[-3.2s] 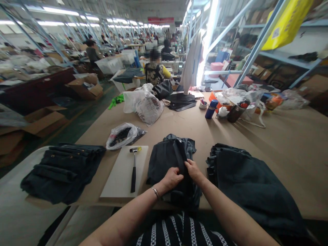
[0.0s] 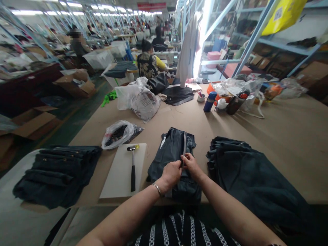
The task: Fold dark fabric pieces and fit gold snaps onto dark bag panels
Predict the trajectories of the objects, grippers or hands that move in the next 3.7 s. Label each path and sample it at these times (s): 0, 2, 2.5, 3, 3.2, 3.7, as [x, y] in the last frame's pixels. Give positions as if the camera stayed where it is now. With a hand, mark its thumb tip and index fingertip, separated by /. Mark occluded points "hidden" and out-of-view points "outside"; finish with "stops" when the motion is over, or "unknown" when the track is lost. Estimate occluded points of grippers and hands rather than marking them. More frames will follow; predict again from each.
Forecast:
dark fabric bag piece: [175, 159] [180, 157] [190, 160] [251, 187] stops
dark fabric bag piece: hidden hidden hidden [179, 156] [179, 155] [185, 161]
left hand: [183, 168]/[181, 169] [165, 140]/[168, 143] unknown
right hand: [182, 155]/[182, 156] [192, 161]/[191, 162] [215, 145]/[213, 144] [262, 169]/[259, 160] [198, 164]/[196, 164] [179, 153]/[179, 154]

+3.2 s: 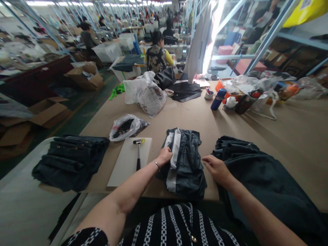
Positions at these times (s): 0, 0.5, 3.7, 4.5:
dark fabric bag piece: [183, 152] [188, 157] [254, 187] [254, 187]
dark fabric bag piece: hidden hidden [186, 169] [182, 158]
left hand: [171, 154]/[172, 154] [184, 159]/[182, 157] [171, 164]/[171, 163] [189, 168]/[186, 168]
right hand: [204, 162]/[202, 161] [184, 149]/[184, 151] unknown

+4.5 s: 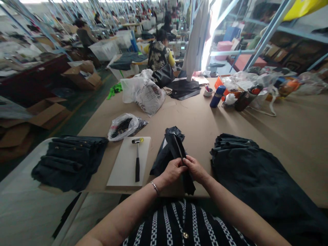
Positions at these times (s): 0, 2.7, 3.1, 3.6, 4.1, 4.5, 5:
dark fabric bag piece: [180, 157] [246, 179] stops
dark fabric bag piece: [161, 156] [169, 147] [180, 154] [180, 154] [179, 155] [180, 155] [179, 157]
left hand: [187, 167]/[185, 167] [164, 156]/[163, 154] [177, 162]/[176, 162] [166, 153]/[164, 152] [178, 163]/[175, 162] [178, 161]/[175, 160] [173, 155]/[173, 157]

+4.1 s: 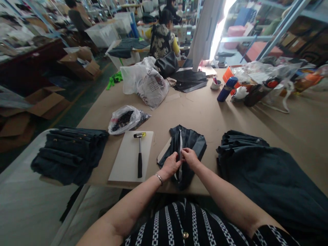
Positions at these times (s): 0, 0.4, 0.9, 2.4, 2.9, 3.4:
dark fabric bag piece: [184, 152] [185, 152] [185, 155] [191, 159] [260, 151] [271, 187]
dark fabric bag piece: hidden hidden hidden hidden [183, 163] [185, 156]
left hand: [183, 161]/[179, 159] [183, 158]/[180, 157] [179, 153]/[178, 155] [185, 125]/[185, 126] [189, 143]/[189, 142] [170, 151]/[165, 145]
right hand: [180, 149]/[181, 150] [182, 151]/[184, 153] [186, 159]/[184, 155] [207, 131]/[209, 129] [297, 146]/[288, 133] [266, 179]/[265, 166]

